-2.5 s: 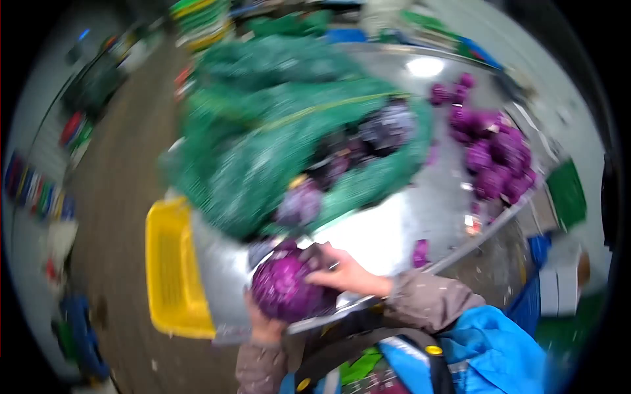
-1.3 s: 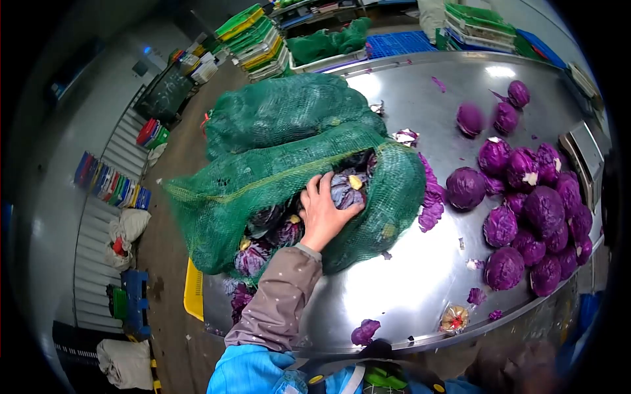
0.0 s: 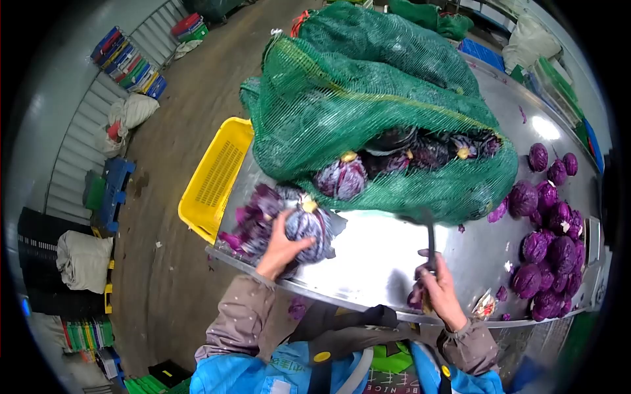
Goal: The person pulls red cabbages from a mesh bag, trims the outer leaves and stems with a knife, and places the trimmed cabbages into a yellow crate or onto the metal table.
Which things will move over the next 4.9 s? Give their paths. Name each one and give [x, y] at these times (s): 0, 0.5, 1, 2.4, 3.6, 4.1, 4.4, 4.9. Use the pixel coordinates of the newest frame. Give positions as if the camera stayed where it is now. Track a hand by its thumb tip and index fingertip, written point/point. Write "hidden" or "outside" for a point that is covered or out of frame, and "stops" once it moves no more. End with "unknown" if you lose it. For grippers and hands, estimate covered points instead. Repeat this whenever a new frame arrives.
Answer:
red cabbage: [308, 233] [308, 240] [293, 242] [303, 257] [316, 247] [305, 245] [298, 243] [300, 251]
curved knife: [431, 248] [325, 240] [336, 232] [319, 236] [354, 229] [317, 223] [357, 219] [329, 237]
left hand: [314, 241]/[297, 214] [324, 251]/[298, 222] [309, 267]/[291, 228] [323, 262]/[295, 242] [328, 274]/[299, 245] [327, 261]/[300, 229] [320, 263]/[295, 233] [315, 270]/[284, 241]
right hand: [419, 273]/[417, 258] [351, 259]/[350, 254] [345, 247]/[349, 244] [335, 261]/[328, 241] [358, 250]/[363, 249] [331, 249]/[332, 225] [352, 246]/[355, 237] [328, 264]/[331, 248]

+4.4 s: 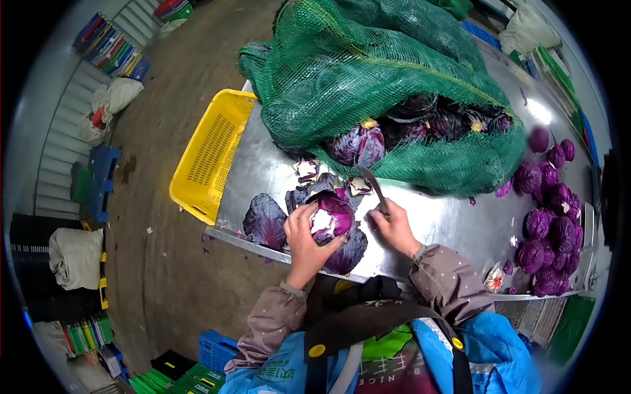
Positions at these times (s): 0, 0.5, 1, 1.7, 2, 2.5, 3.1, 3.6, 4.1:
red cabbage: [328, 217] [330, 224] [330, 221] [328, 224] [330, 218] [335, 217] [323, 229] [335, 230] [330, 228]
curved knife: [376, 189] [351, 209] [335, 205] [327, 206] [323, 206] hidden hidden hidden hidden
left hand: [341, 238]/[313, 206] [337, 246]/[300, 216] [348, 233]/[313, 206] [342, 240]/[305, 209] [345, 232]/[311, 202] [350, 226]/[317, 200] [340, 241]/[301, 212] [348, 242]/[308, 209] [345, 250]/[311, 210]
right hand: [371, 218]/[374, 209] [351, 238]/[352, 221] [350, 223]/[342, 202] [368, 231]/[352, 209] [358, 227]/[338, 205] [341, 188]/[330, 175] [351, 233]/[342, 216] [340, 208]/[328, 186] [339, 201]/[345, 196]

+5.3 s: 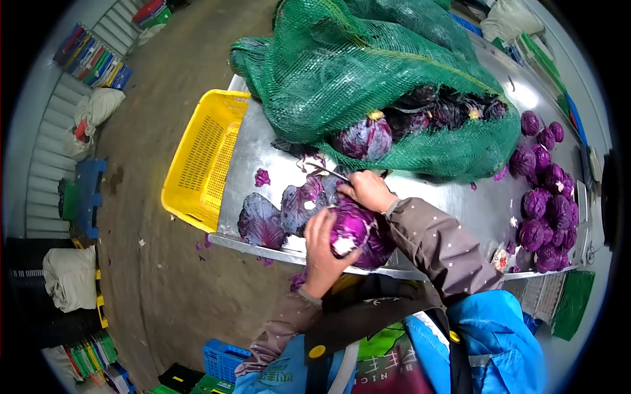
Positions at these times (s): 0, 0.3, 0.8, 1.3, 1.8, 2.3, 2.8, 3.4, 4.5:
red cabbage: [348, 230] [342, 226] [347, 223] [330, 226] [328, 221] [332, 220] [342, 218] [336, 216] [325, 232]
curved knife: [330, 172] [366, 192] [343, 180] [328, 215] [342, 205] [354, 195] [358, 201] [357, 195] [342, 205]
left hand: [359, 249]/[332, 214] [358, 242]/[326, 216] [363, 242]/[331, 220] [348, 241]/[308, 220] [339, 235]/[304, 212] [344, 236]/[302, 221] [355, 228]/[335, 199] [344, 223]/[323, 203] [335, 243]/[308, 217]
right hand: [339, 190]/[351, 184] [359, 220]/[364, 202] [362, 202]/[361, 187] [357, 236]/[347, 214] [364, 239]/[360, 228] [354, 224]/[369, 208] [368, 217]/[369, 209] [350, 224]/[358, 205] [349, 215]/[349, 202]

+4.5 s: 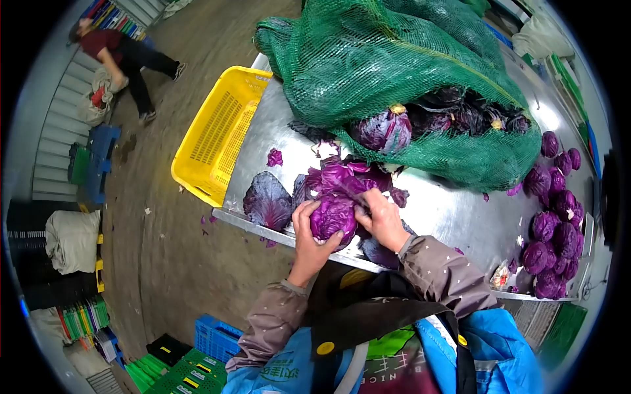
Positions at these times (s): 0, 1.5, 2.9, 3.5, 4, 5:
red cabbage: [332, 221] [356, 192] [347, 211] [345, 220] [330, 221] [316, 208]
curved knife: [353, 196] [380, 172] hidden [353, 192] [385, 165] [410, 171]
left hand: [341, 233]/[317, 203] [367, 214]/[355, 166] [360, 224]/[339, 187] [352, 241]/[340, 195] [335, 227]/[322, 197] [288, 206]/[309, 190]
right hand: [358, 206]/[360, 194] [380, 202]/[384, 179] [393, 185]/[396, 174] [361, 208]/[364, 195] [377, 190]/[383, 173] [399, 199]/[404, 183]

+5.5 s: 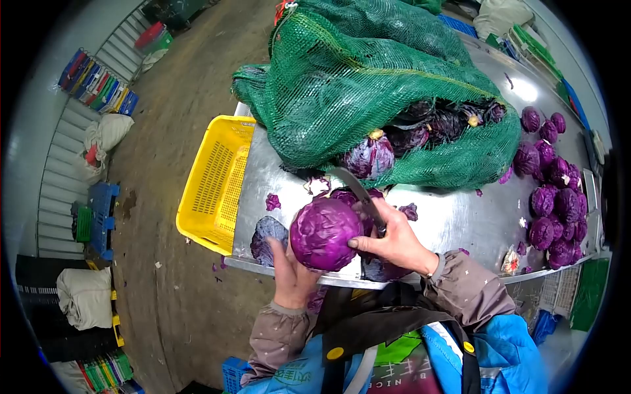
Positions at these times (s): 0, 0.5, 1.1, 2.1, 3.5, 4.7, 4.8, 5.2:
red cabbage: [325, 234] [384, 231] [514, 199] [546, 162] stops
curved knife: [365, 199] [434, 197] [535, 256] [522, 253] hidden hidden hidden [520, 250]
clear snack packet: [510, 261] [510, 261] [510, 261] [507, 266] [566, 304] [545, 314] [528, 313] [488, 263]
left hand: [277, 237]/[317, 221] [352, 223]/[375, 214] [529, 181]/[520, 183] [504, 260]/[505, 249] [578, 280]/[575, 274] [572, 275]/[568, 274] [560, 267]/[557, 265] [496, 258]/[491, 250]
right hand: [350, 244]/[356, 205] [424, 232]/[423, 213] [526, 262]/[524, 258] [520, 264]/[518, 265] [583, 305]/[573, 301] [575, 294]/[558, 298] [555, 286]/[549, 290] [513, 261]/[511, 266]

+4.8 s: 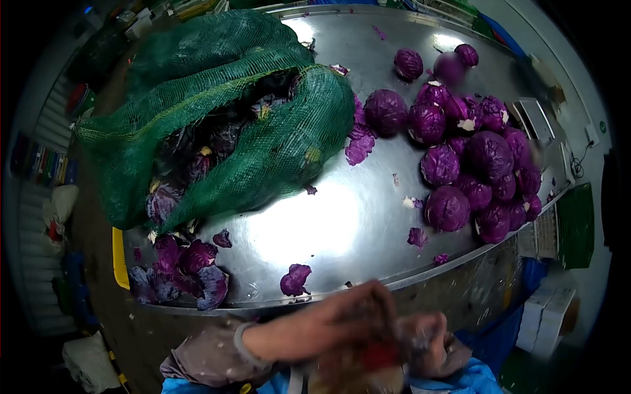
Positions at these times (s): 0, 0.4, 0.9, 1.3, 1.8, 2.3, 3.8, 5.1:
red cabbage: [165, 202] [165, 202] [165, 202] [172, 201] [175, 211] [251, 279] [170, 261] [160, 280]
curved knife: hidden [390, 251] [430, 254] [225, 215] [178, 195] [257, 267] [183, 236] hidden
clear snack packet: [365, 362] [356, 269] [369, 278] hidden hidden hidden hidden hidden
left hand: [377, 323]/[390, 309] [336, 272]/[339, 259] [197, 228]/[186, 210] [158, 206]/[152, 208] [164, 220]/[156, 207] [231, 292]/[232, 264] [174, 254]/[149, 248] [156, 280]/[141, 266]
right hand: [408, 335]/[409, 333] [378, 268]/[378, 275] [414, 273]/[422, 262] [223, 245]/[228, 236] [170, 220]/[178, 201] [249, 300]/[262, 270] [199, 250]/[195, 244] [164, 278]/[148, 269]

